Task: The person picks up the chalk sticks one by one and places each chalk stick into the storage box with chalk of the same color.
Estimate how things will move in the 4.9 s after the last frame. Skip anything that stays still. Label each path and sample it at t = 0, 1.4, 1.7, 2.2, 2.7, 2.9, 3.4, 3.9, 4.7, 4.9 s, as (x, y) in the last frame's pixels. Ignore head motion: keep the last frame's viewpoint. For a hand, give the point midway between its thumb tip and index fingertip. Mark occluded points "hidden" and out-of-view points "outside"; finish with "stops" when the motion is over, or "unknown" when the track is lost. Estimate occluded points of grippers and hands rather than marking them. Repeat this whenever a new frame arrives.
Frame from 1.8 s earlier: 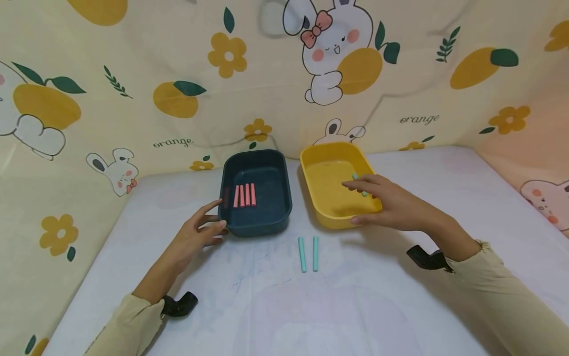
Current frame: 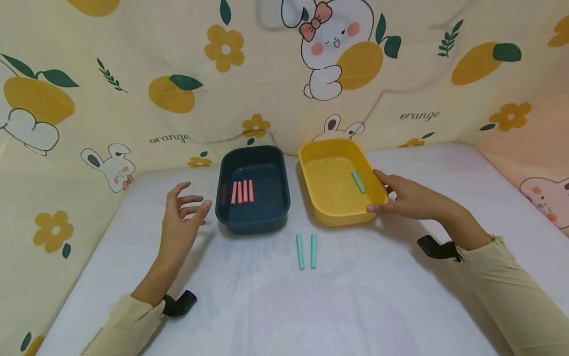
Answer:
green chalk stick: (300, 251) (300, 251) (300, 251) (300, 251) (301, 249) (301, 248) (305, 244) (305, 240) (318, 228) (319, 222)
left hand: (209, 192) (306, 247) (311, 251) (311, 252) (312, 251) (313, 249) (314, 244) (314, 240) (327, 226) (328, 221)

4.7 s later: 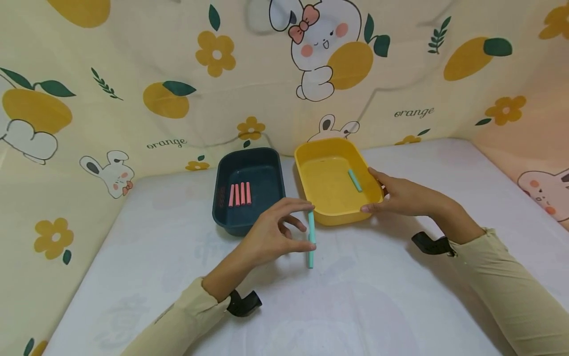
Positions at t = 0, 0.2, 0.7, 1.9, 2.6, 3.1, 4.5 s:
green chalk stick: (312, 227) (313, 221) (317, 207) (327, 181) (338, 170) (346, 170) (348, 184)
left hand: (321, 226) (322, 220) (324, 205) (334, 178) (346, 168) (353, 167) (354, 188)

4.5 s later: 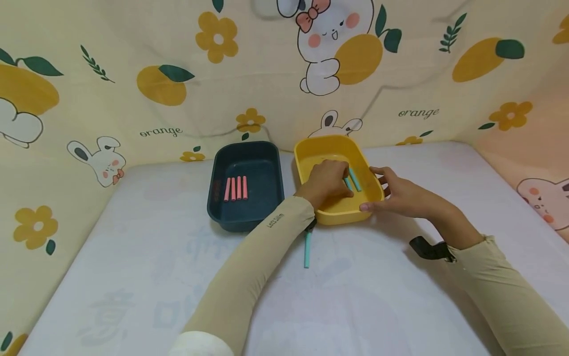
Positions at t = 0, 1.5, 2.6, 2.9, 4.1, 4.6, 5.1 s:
green chalk stick: (308, 250) (308, 250) (308, 250) (308, 250) (313, 248) (322, 243) (329, 219)
left hand: (354, 187) (343, 205) (316, 247) (316, 248) (321, 248) (329, 242) (335, 218)

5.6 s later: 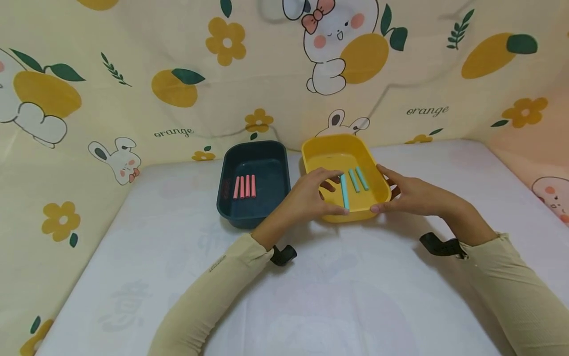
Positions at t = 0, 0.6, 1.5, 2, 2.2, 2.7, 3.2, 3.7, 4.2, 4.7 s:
green chalk stick: (345, 193) (347, 186) (350, 181) stops
left hand: (351, 193) (353, 186) (354, 184) (359, 181) (359, 181) (357, 179) (364, 177) (357, 170) (324, 178) (251, 171)

